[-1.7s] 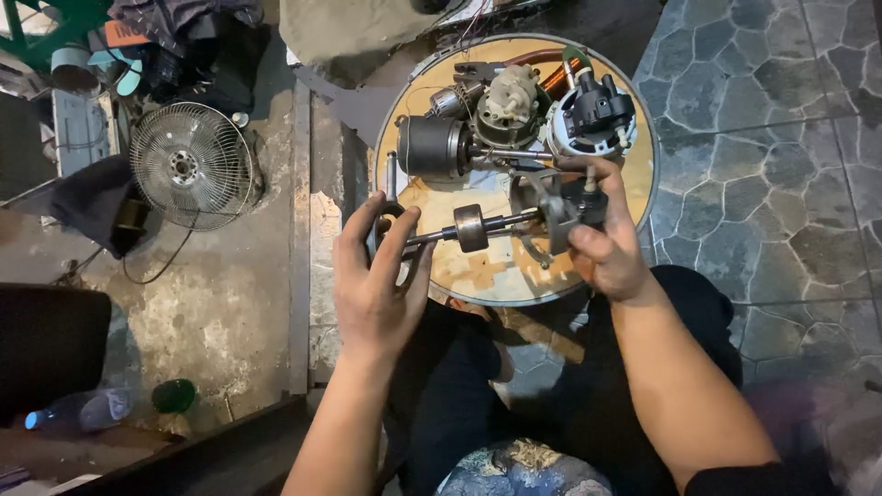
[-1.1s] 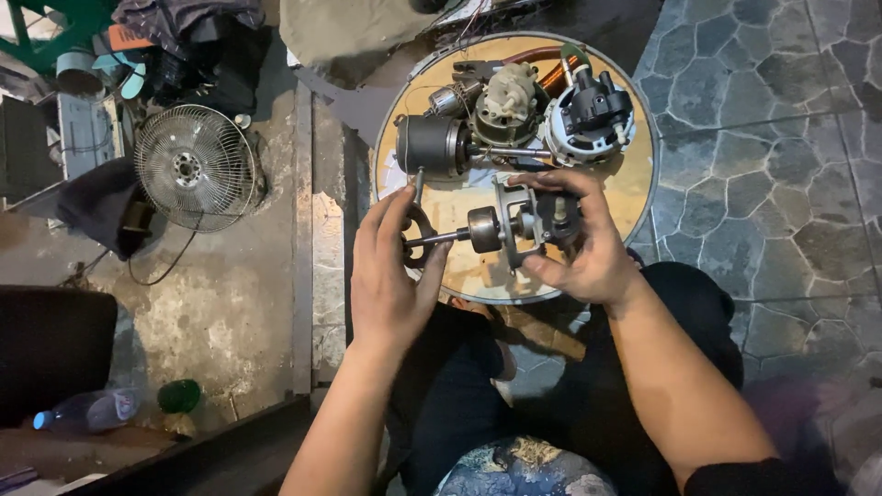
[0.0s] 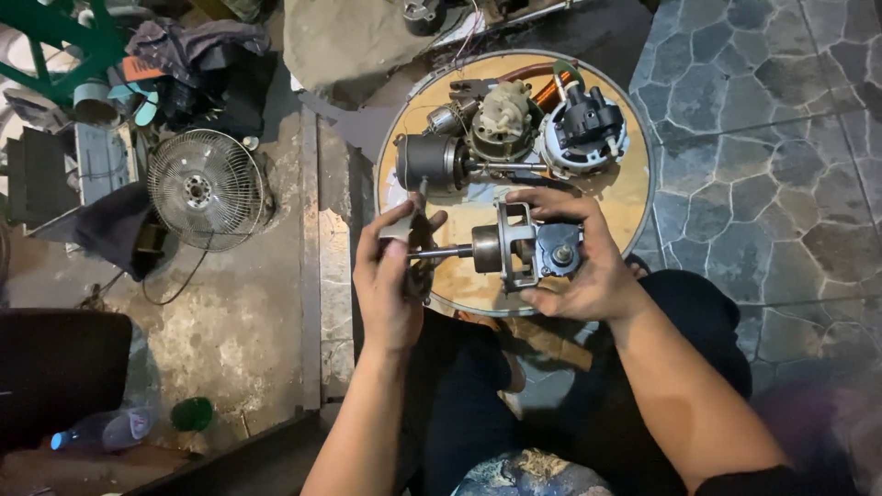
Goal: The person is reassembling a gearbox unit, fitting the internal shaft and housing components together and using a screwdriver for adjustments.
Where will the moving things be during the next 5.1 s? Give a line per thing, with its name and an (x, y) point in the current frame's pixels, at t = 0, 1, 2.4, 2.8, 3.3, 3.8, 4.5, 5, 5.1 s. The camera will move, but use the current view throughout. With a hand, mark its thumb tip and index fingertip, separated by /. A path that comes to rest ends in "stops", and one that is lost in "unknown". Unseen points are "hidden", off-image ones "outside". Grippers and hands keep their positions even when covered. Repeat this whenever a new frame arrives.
metal end housing with side post: (412, 248) (442, 256) (445, 266) (441, 270) (408, 256) (430, 268) (462, 284) (455, 285) (453, 282)
rotor with steel shaft: (485, 248) (467, 259) (467, 269) (463, 271) (432, 255) (455, 263) (482, 270) (475, 271) (474, 269)
metal housing with black-capped gearbox: (540, 247) (519, 259) (513, 269) (510, 273) (465, 253) (499, 254) (515, 255) stops
left hand: (395, 239)/(404, 208) (440, 261)/(433, 205) (488, 317)/(450, 226) (485, 316)/(445, 232) (433, 281)/(428, 237) (487, 300)/(422, 229) (510, 303)/(440, 243) stops
right hand: (519, 298)/(542, 210) (497, 315)/(513, 224) (500, 308)/(501, 235) (496, 310)/(497, 230) (509, 296)/(520, 208) (502, 305)/(502, 217) (502, 306)/(507, 224) (496, 305)/(505, 222) (491, 307)/(501, 224)

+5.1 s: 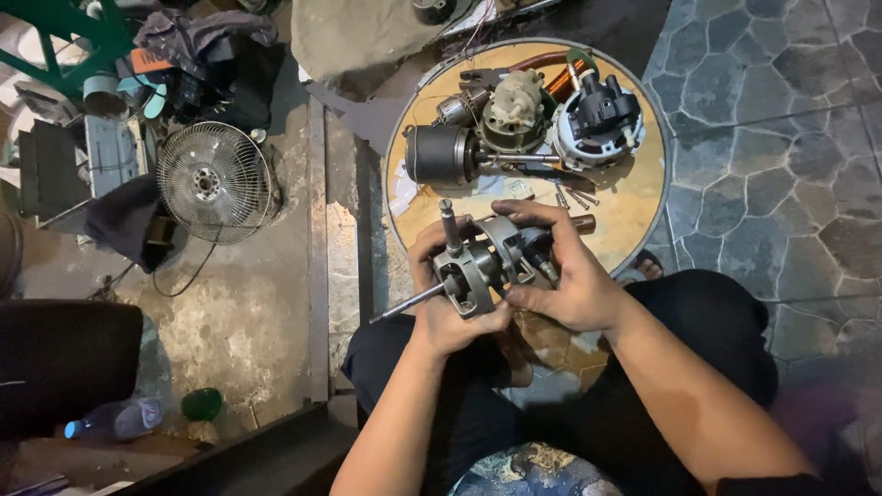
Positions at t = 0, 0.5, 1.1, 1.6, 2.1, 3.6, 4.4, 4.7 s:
metal end housing with side post: (463, 277) (460, 251) (463, 264) (457, 267) (481, 242) (476, 260) (458, 261) (455, 268)
rotor with steel shaft: (485, 263) (487, 248) (486, 260) (479, 263) (510, 245) (505, 255) (484, 264) (482, 264)
metal housing with black-capped gearbox: (521, 248) (532, 238) (533, 258) (527, 262) (543, 234) (544, 238) (532, 254) (527, 254)
left hand: (516, 299)/(446, 237) (493, 291)/(451, 212) (491, 289)/(455, 220) (492, 298)/(454, 229) (489, 271)/(436, 195) (434, 218)/(473, 234) (461, 309)/(461, 215) (485, 319)/(470, 217)
right hand: (503, 302)/(513, 217) (528, 285)/(540, 192) (513, 302)/(517, 220) (507, 307)/(516, 232) (547, 259)/(539, 198) (541, 269)/(548, 212) (519, 290)/(537, 219) (518, 286)/(532, 218)

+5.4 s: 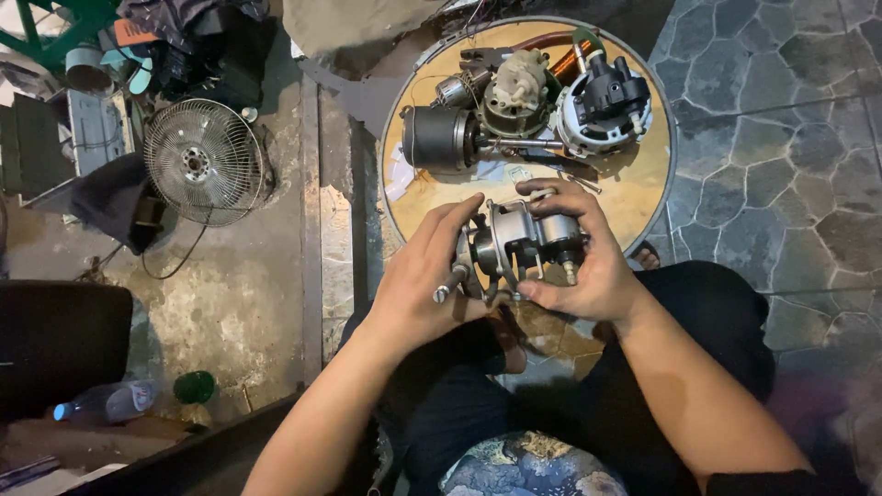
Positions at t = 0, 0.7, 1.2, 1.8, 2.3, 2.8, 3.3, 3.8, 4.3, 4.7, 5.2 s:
rotor with steel shaft: (484, 252) (477, 254) (481, 260) (477, 260) (486, 260) (487, 260) (487, 256) (491, 253) (476, 259) (472, 266) hidden
metal housing with black-capped gearbox: (533, 242) (528, 246) (534, 252) (528, 255) (540, 252) (542, 253) (540, 249) (544, 246) (525, 252) (522, 258) (518, 264)
left hand: (491, 308)/(478, 197) (497, 301)/(476, 206) (506, 308)/(485, 212) (491, 306)/(475, 218) (508, 303)/(485, 213) (502, 308)/(488, 208) (499, 305)/(487, 207) (500, 298)/(491, 201) (507, 307)/(480, 206) (514, 310)/(480, 222) (516, 315)/(480, 223)
right hand: (513, 287)/(537, 210) (503, 307)/(529, 192) (512, 303)/(530, 203) (506, 300)/(512, 210) (509, 293)/(525, 206) (512, 290)/(529, 209) (516, 278)/(534, 202) (514, 280)/(535, 201) (515, 285)/(519, 198) (521, 302)/(526, 204) (533, 306)/(529, 212)

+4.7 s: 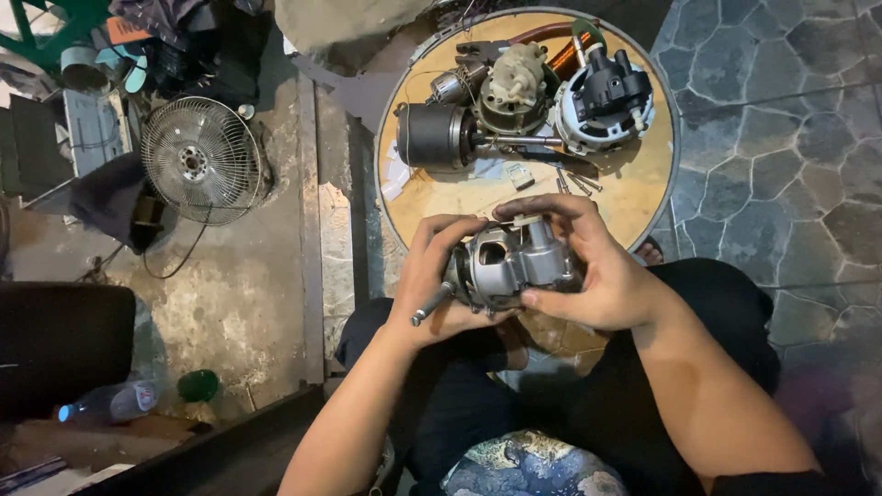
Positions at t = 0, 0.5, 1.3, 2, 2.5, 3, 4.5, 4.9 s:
metal end housing with side post: (456, 276) (453, 278) (401, 233) (410, 237) (417, 236) (423, 241) (419, 239) (416, 235)
metal housing with black-capped gearbox: (518, 260) (514, 267) (430, 196) (441, 213) (441, 212) (452, 211) (444, 211) (441, 210)
left hand: (512, 313)/(476, 223) (514, 319)/(475, 224) (458, 264)/(427, 195) (447, 265)/(423, 177) (463, 257)/(427, 180) (471, 258)/(431, 180) (469, 278)/(421, 180) (452, 265)/(426, 175)
right hand: (518, 306)/(522, 206) (530, 310)/(525, 213) (545, 268)/(542, 185) (436, 258)/(438, 163) (436, 237)/(425, 162) (456, 237)/(441, 162) (441, 230)/(433, 165) (440, 230)/(430, 168)

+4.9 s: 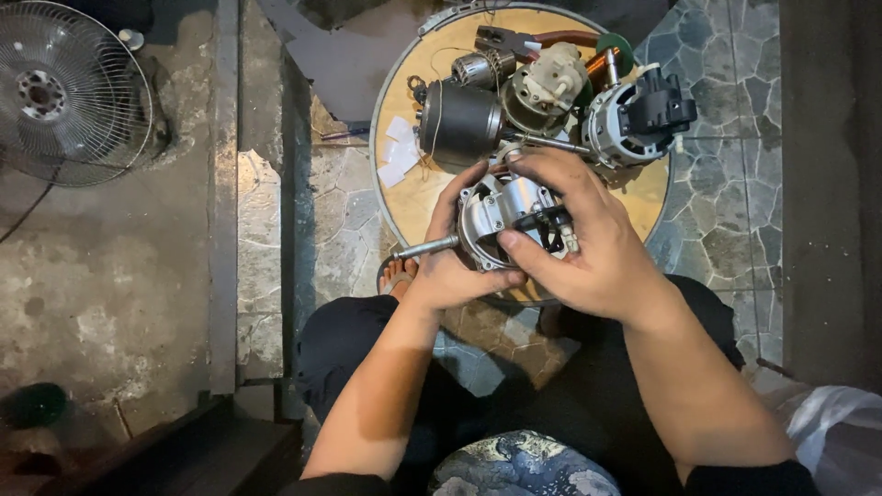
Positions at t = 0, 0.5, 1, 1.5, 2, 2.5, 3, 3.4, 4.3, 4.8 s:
metal end housing with side post: (466, 237) (463, 236) (462, 239) (460, 237) (453, 236) (452, 234) (455, 237) (456, 239) (444, 235) (448, 238)
metal housing with black-capped gearbox: (511, 212) (505, 214) (502, 219) (500, 218) (496, 216) (499, 216) (501, 215) (502, 217) (487, 214) (496, 217)
left hand: (515, 275)/(479, 167) (520, 260)/(483, 172) (519, 276)/(481, 173) (512, 273)/(474, 177) (506, 286)/(463, 173) (506, 287)/(460, 173) (512, 287)/(465, 175) (509, 288)/(464, 178) stops
right hand: (511, 235)/(521, 163) (503, 236)/(513, 165) (503, 242)/(512, 173) (496, 243)/(504, 167) (568, 221)/(562, 183) (534, 248)/(536, 178) (550, 236)/(535, 187) (552, 234)/(534, 191) (603, 223)/(607, 211) (573, 202)/(582, 204)

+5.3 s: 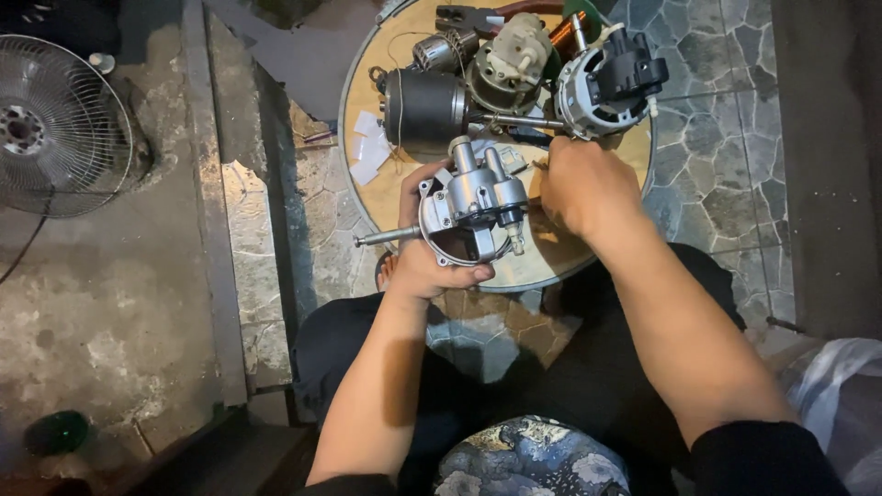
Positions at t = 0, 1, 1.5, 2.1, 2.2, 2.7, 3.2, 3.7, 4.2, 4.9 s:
long thin screw: hidden (549, 224) (553, 225) (581, 192) (581, 192) (553, 230) (533, 235) (529, 235) (529, 244) (528, 249)
right hand: (552, 177)/(563, 172) (578, 249)/(556, 222) (576, 245)/(579, 221) (606, 206)/(596, 189) (607, 209)/(597, 192) (577, 245)/(574, 225) (545, 243)/(543, 231) (549, 235)/(538, 228) (541, 237)/(532, 225) (545, 249)/(534, 229)

